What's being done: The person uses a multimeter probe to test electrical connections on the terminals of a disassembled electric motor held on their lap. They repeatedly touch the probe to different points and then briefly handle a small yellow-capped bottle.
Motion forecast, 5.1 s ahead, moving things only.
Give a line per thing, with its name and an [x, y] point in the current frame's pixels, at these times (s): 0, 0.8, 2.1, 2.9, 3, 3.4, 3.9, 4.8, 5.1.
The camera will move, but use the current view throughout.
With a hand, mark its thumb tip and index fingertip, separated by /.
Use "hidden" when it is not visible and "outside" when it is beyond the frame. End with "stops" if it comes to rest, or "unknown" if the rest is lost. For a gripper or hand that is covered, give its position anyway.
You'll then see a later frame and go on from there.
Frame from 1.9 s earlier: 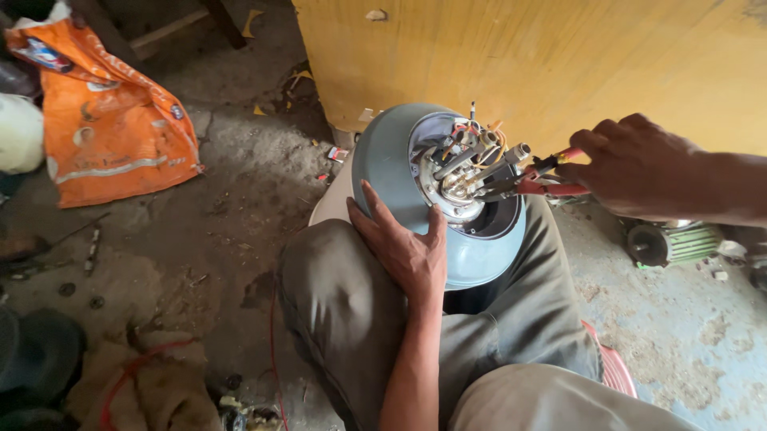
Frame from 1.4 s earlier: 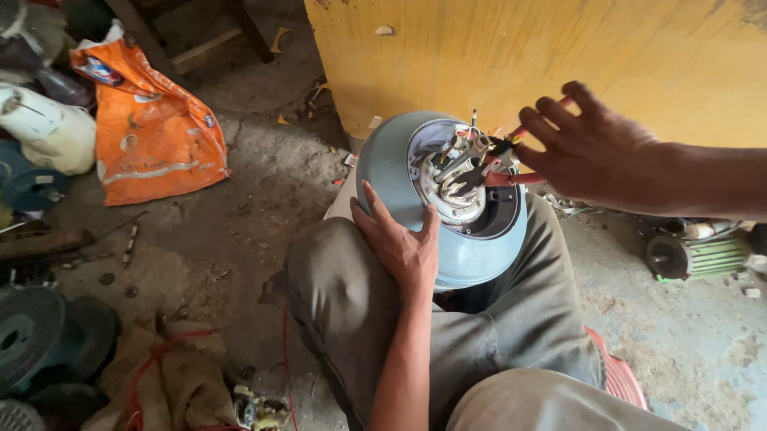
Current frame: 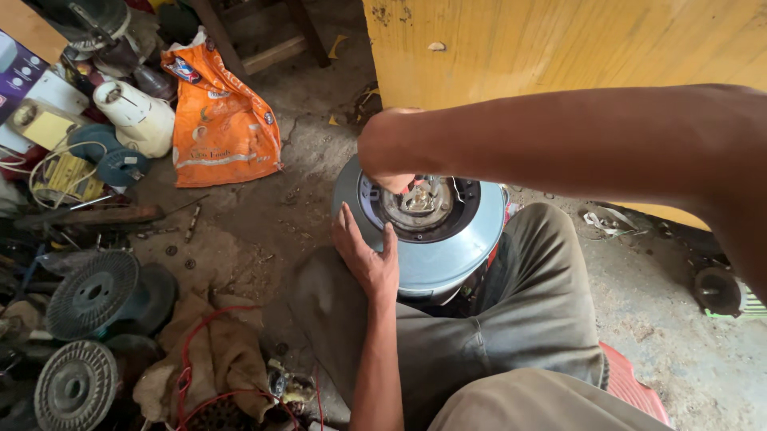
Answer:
red-handled pliers: [411, 186] [392, 177] hidden [395, 173] [394, 173] [385, 160] [398, 170] [376, 177] [383, 179]
left hand: [390, 224]/[343, 204] [414, 183]/[400, 179] [418, 160]/[378, 130] [417, 158]/[374, 104] [417, 159]/[374, 104] [430, 175]/[338, 120] [376, 202]/[339, 173] [373, 228]/[339, 210] [375, 228]/[339, 208]
right hand: [404, 191]/[405, 178] [391, 182]/[365, 165] [362, 148]/[360, 131] [396, 159]/[377, 158] [391, 155]/[377, 157] [388, 144]/[377, 127] [422, 145]/[389, 141] [389, 171]/[370, 170] [393, 163]/[363, 161]

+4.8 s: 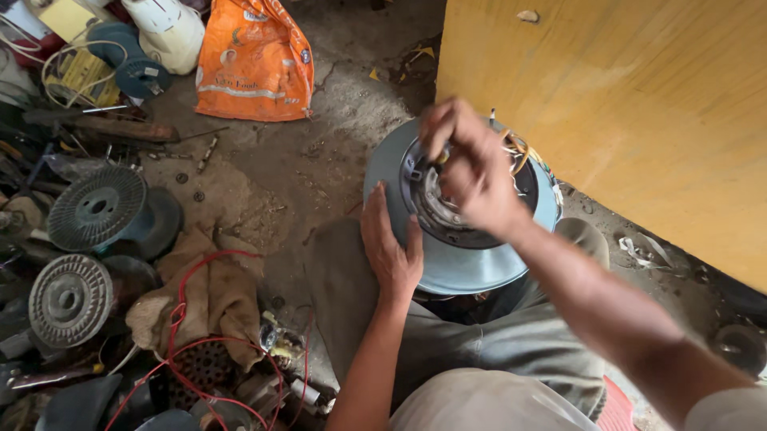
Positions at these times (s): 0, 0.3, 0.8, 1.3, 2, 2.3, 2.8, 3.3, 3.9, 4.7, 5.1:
right hand: [456, 164]/[436, 158] [464, 156]/[430, 146] [493, 157]/[443, 157] [487, 135]/[471, 152] [484, 140]/[465, 145] [486, 140]/[465, 157] [487, 135]/[474, 155] [483, 153]/[458, 147] [480, 142]/[469, 154] [476, 158]/[451, 143] [496, 150]/[472, 162]

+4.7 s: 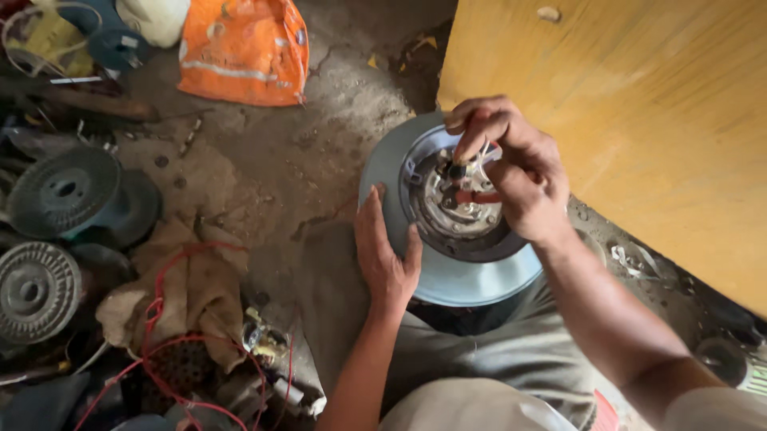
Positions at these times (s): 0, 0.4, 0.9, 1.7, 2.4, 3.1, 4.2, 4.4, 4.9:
right hand: [493, 174]/[467, 156] [515, 168]/[488, 178] [521, 157]/[498, 171] [511, 164]/[498, 181] [495, 170]/[455, 173] [499, 176]/[466, 182] [513, 171]/[485, 193] [507, 167]/[499, 184] [501, 154]/[488, 177]

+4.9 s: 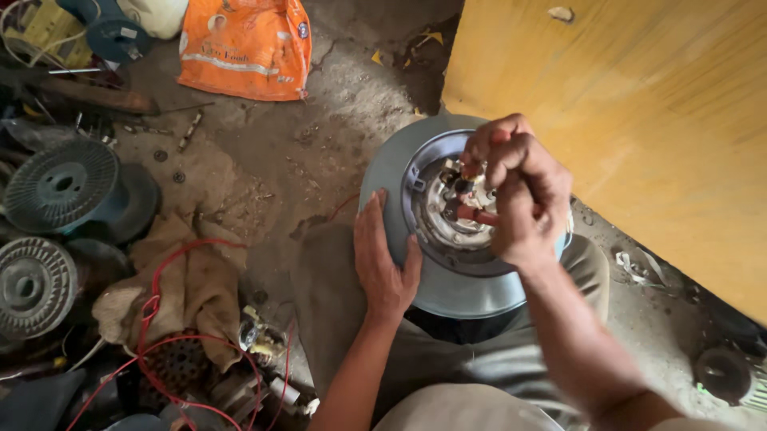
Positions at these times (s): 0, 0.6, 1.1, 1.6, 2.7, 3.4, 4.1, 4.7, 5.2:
red-handled pliers: [466, 196] [462, 194] [471, 188] [473, 186] [471, 196] [473, 191] [464, 193] [465, 185] [458, 175]
left hand: [412, 233]/[372, 194] [414, 230]/[372, 194] [414, 230]/[372, 193] [414, 230]/[374, 192] [413, 228]/[373, 192] [414, 226]/[372, 187] [415, 230]/[373, 190] [416, 226]/[370, 189] [414, 204]/[360, 162]
right hand: [505, 164]/[491, 188] [491, 200]/[489, 208] [523, 176]/[482, 175] [515, 165]/[496, 168] [524, 194]/[491, 198] [507, 172]/[479, 181] [497, 195]/[484, 190] [525, 177]/[480, 175] [502, 160]/[484, 172]

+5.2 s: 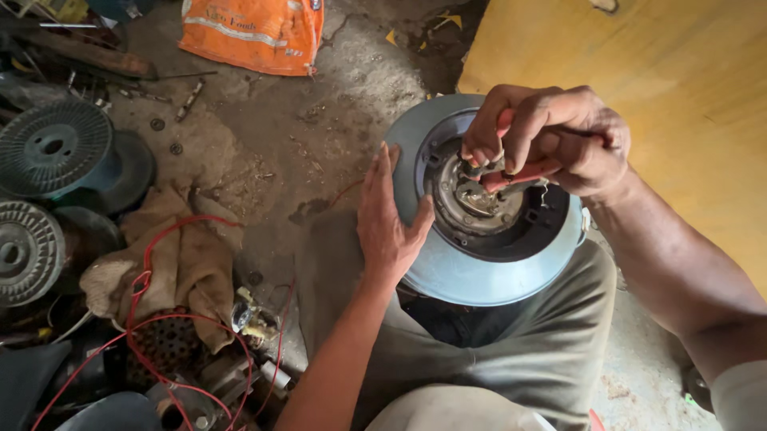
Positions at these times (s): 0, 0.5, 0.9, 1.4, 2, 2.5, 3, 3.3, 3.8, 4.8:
red-handled pliers: [493, 171] [483, 164] [502, 184] [496, 179] [503, 169] [500, 174] [499, 182] [500, 177] [503, 172] [509, 178]
round blue-grey appliance housing: [481, 202] [481, 197] [488, 210] [487, 210] [488, 198] [486, 208] [490, 211] stops
right hand: [544, 160]/[522, 171] [533, 129]/[517, 137] [546, 196]/[517, 165] [559, 165]/[530, 183] [554, 143]/[547, 163] [535, 157]/[521, 160] [551, 175]/[538, 190] [558, 163]/[511, 160] [557, 152]/[526, 160] [547, 155]/[525, 153]

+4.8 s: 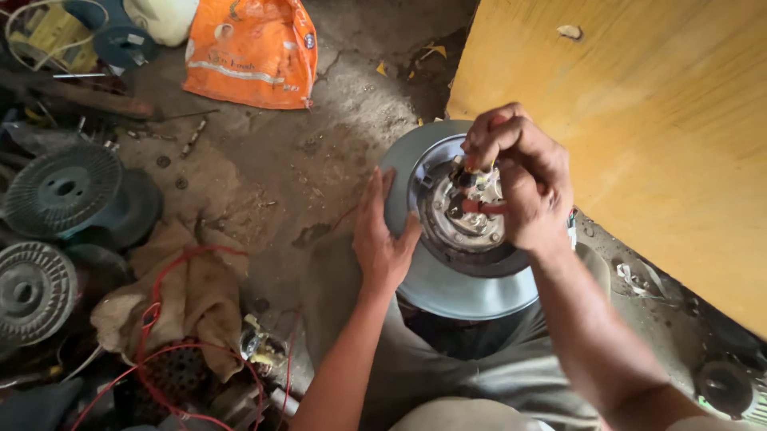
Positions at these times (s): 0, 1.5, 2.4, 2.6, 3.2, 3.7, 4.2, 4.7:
right hand: [501, 167]/[483, 167] [503, 150]/[495, 166] [512, 192]/[495, 195] [516, 194]/[506, 203] [514, 165]/[504, 173] [512, 163]/[496, 170] [521, 202]/[519, 210] [506, 168]/[509, 184]

